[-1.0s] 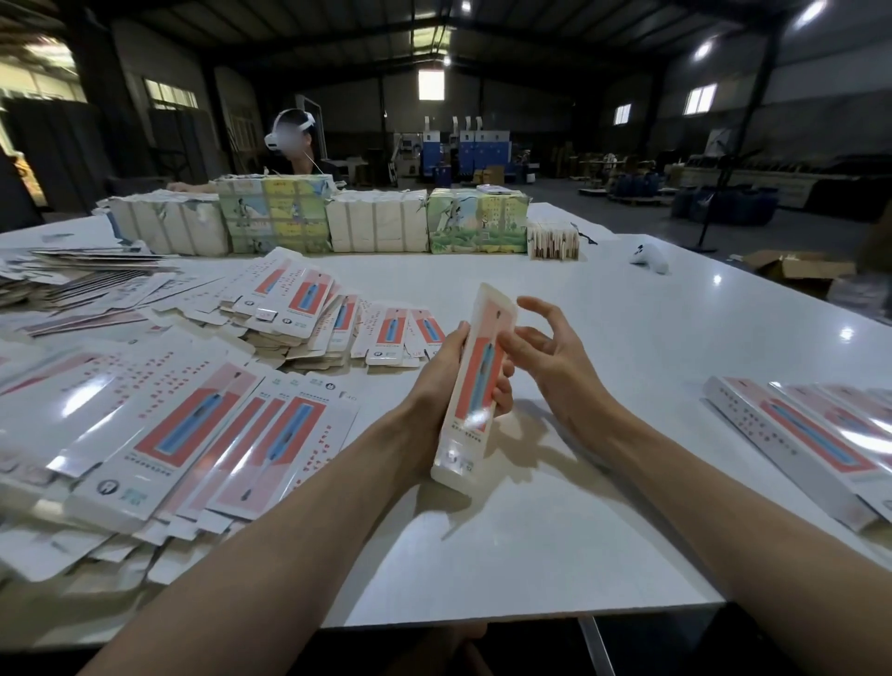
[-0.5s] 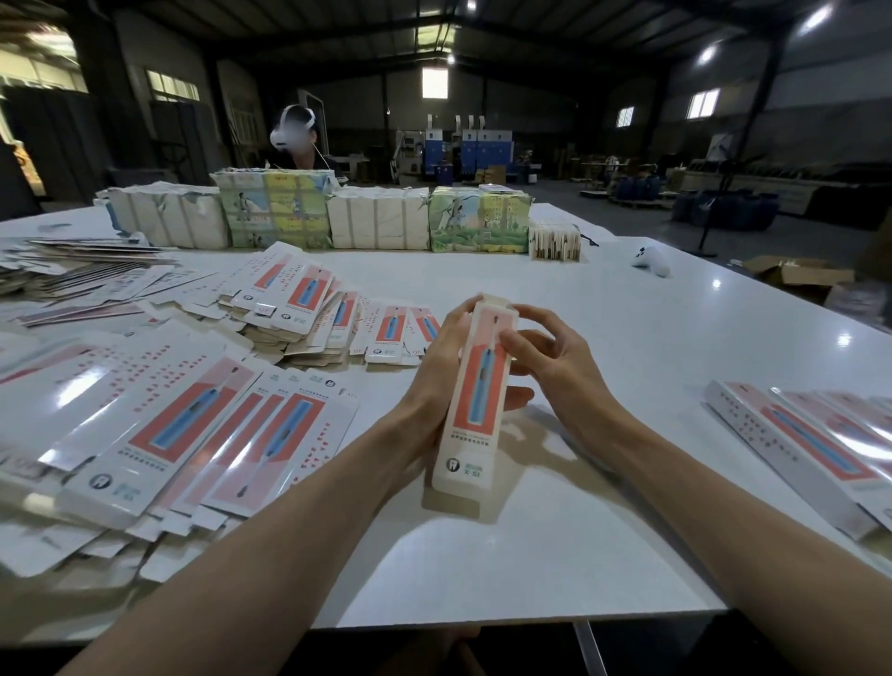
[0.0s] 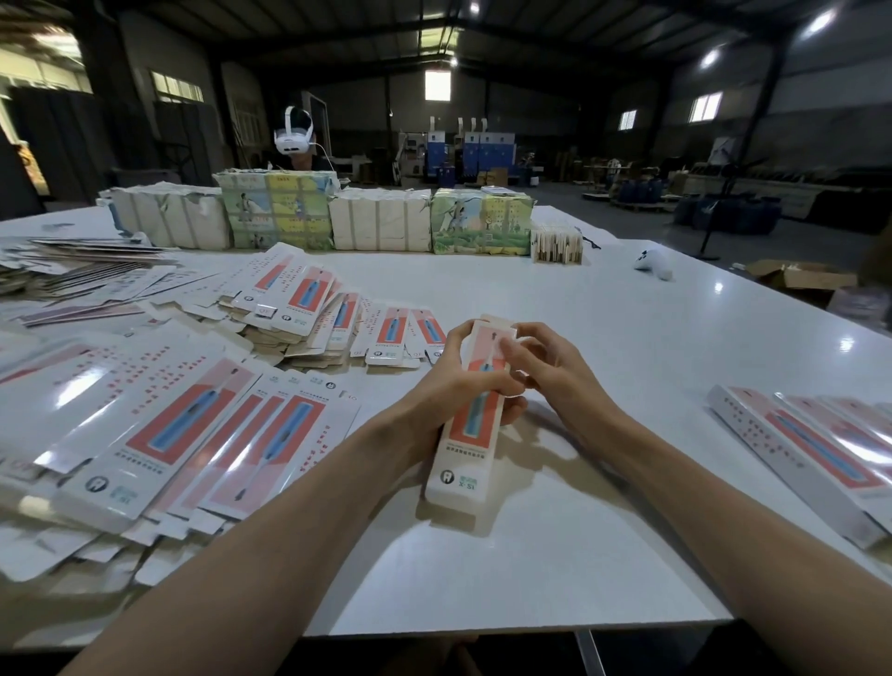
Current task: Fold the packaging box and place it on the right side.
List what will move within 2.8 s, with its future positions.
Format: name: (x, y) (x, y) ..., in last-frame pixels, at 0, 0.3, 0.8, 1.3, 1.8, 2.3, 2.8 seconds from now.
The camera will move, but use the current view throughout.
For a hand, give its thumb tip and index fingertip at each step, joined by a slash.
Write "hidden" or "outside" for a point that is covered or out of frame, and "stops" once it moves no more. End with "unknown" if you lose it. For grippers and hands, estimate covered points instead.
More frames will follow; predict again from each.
white and pink toothbrush packaging box: (474, 411) (484, 419) (485, 425) (483, 426) (472, 420) (504, 405) (560, 380)
left hand: (520, 386)/(483, 322) (533, 393)/(502, 327) (535, 400)/(503, 326) (534, 403)/(507, 317) (521, 388)/(494, 319) (492, 328)/(507, 346) (500, 329)/(539, 364)
right hand: (507, 334)/(499, 338) (532, 333)/(517, 325) (532, 323)/(521, 334) (534, 335)/(522, 338) (512, 340)/(505, 336) (511, 341)/(508, 331) (518, 353)/(536, 327)

